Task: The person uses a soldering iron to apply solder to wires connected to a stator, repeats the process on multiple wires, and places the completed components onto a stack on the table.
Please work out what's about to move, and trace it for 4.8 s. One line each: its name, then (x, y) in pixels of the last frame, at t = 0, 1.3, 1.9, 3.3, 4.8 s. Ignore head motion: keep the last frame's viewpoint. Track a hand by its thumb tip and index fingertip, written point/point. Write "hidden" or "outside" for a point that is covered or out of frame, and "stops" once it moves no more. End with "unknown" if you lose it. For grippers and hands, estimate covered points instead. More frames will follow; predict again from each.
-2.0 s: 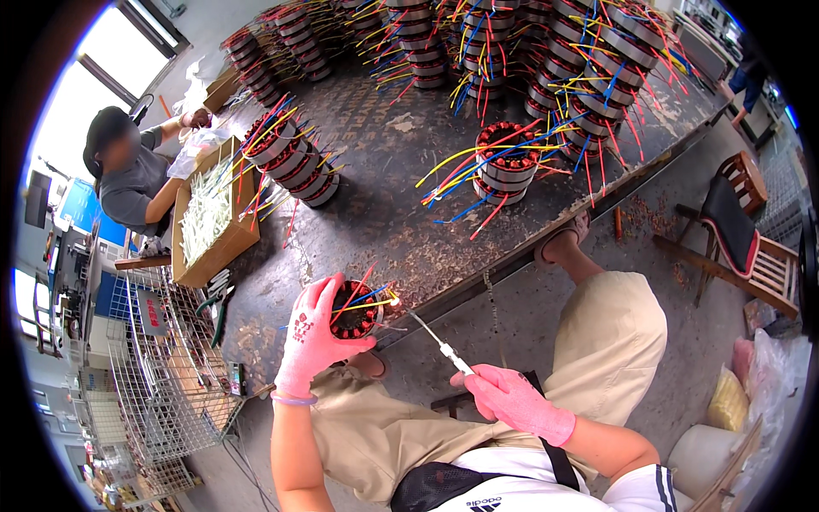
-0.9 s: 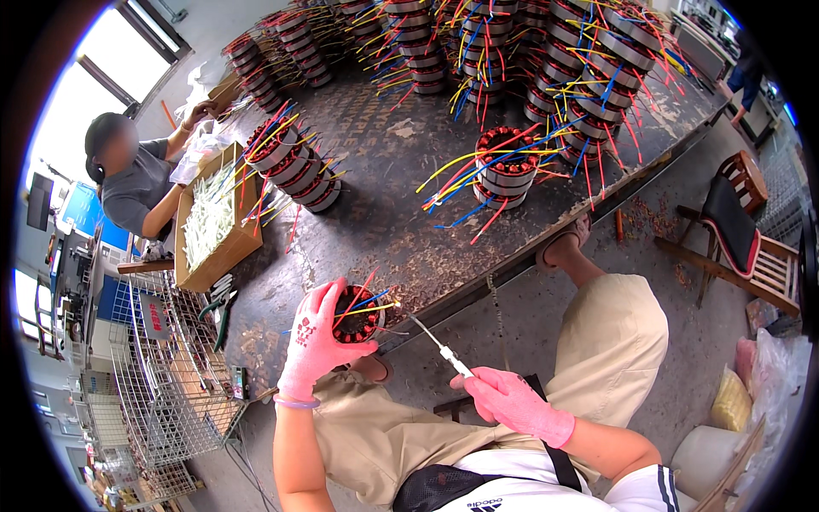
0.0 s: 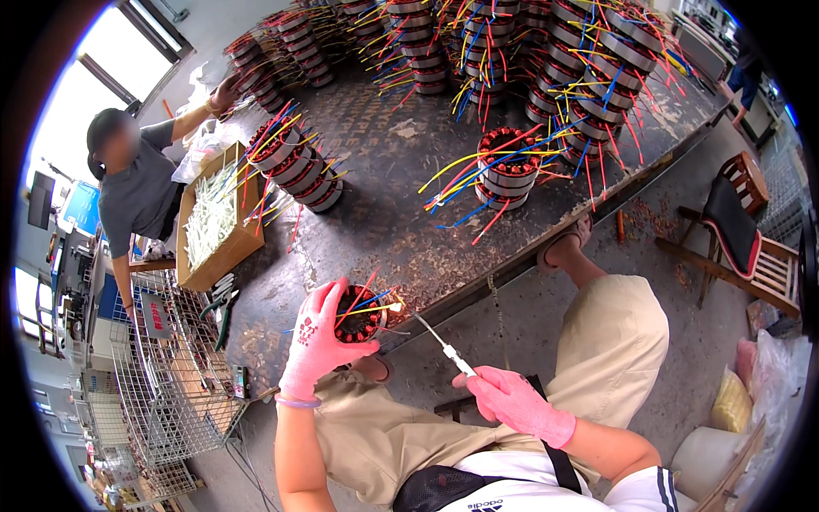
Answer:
white-handled gas soldering torch: (449, 351) (516, 314) (512, 317) (492, 337) (484, 347)
stator with red windings and colored wires: (357, 315) (346, 343) (352, 342) (354, 320) (357, 319)
left hand: (369, 346)/(341, 279) (372, 379)/(332, 296) (373, 383)/(340, 296) (373, 348)/(343, 282) (377, 347)/(347, 283)
right hand: (472, 381)/(457, 388) (539, 351)/(517, 353) (534, 353)/(515, 356) (517, 371)/(497, 370) (505, 373)/(490, 379)

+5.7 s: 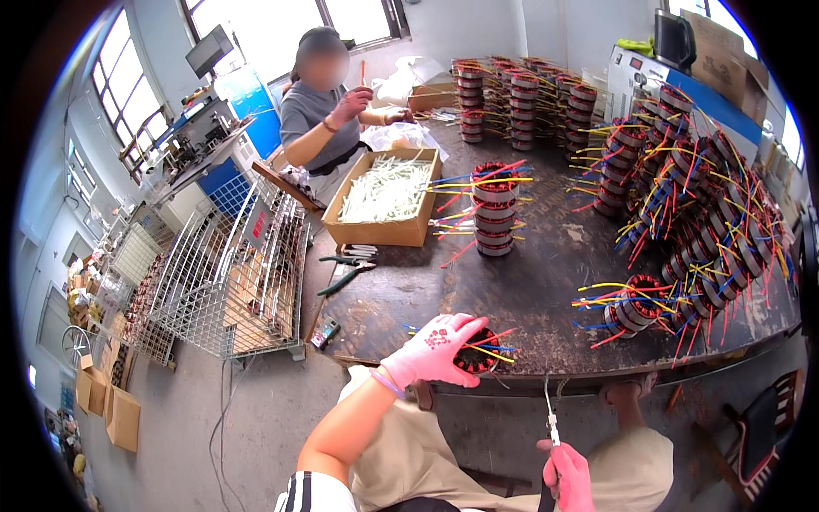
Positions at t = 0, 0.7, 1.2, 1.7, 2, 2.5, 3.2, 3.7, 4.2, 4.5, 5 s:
white-handled gas soldering torch: (553, 420) (540, 421) (551, 421) (563, 413) (548, 398) (533, 390) (519, 409) (568, 410) (552, 416) (548, 414) (569, 417)
stator with red windings and colored wires: (473, 351) (474, 352) (491, 345) (478, 345) stops
small green lighter: (325, 333) (325, 333) (325, 333) (325, 333) (325, 333) (325, 333) (325, 333) (325, 333) (329, 328) (311, 302) (370, 218)
left hand: (472, 381)/(485, 320) (467, 379)/(482, 319) (486, 374)/(495, 314) (403, 321)/(394, 294) (306, 309)/(291, 291) (335, 235)/(302, 182) (535, 419)/(559, 435) (405, 356)/(401, 332) (333, 329)/(320, 313) (312, 306)/(309, 294) (355, 224)/(359, 204)
right hand: (556, 449)/(540, 443) (543, 450)/(526, 446) (555, 451)/(538, 450) (571, 441)/(551, 447) (557, 428)/(538, 433) (541, 426)/(522, 426) (530, 438)/(513, 448) (567, 445)/(548, 461) (563, 448)/(542, 464) (557, 449)/(538, 464) (568, 453)/(545, 463)

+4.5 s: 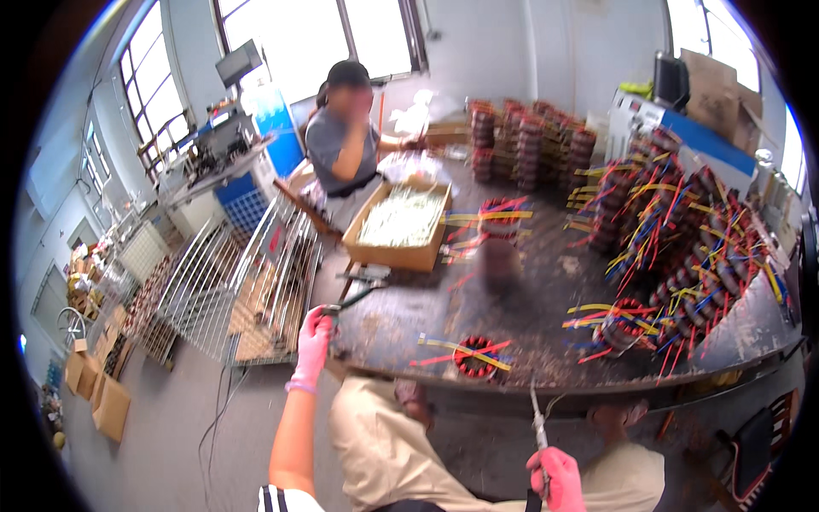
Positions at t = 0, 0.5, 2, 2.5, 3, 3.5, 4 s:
white-handled gas soldering torch: (539, 421) (558, 421) (534, 434) (534, 433) (549, 433) (547, 428) (531, 433)
small green lighter: (329, 315) (397, 241) (515, 371) (518, 372) (349, 317) (359, 338) (359, 338)
left hand: (329, 318)/(327, 308) (384, 245)/(386, 230) (515, 388)/(506, 368) (514, 385)/(508, 366) (341, 309)/(339, 304) (376, 336)/(364, 314) (472, 389)/(486, 336)
right hand: (547, 452)/(529, 467) (556, 453)/(535, 465) (537, 464)/(515, 463) (538, 464)/(516, 464) (554, 461)/(533, 464) (549, 455)/(531, 461) (531, 460)/(516, 459)

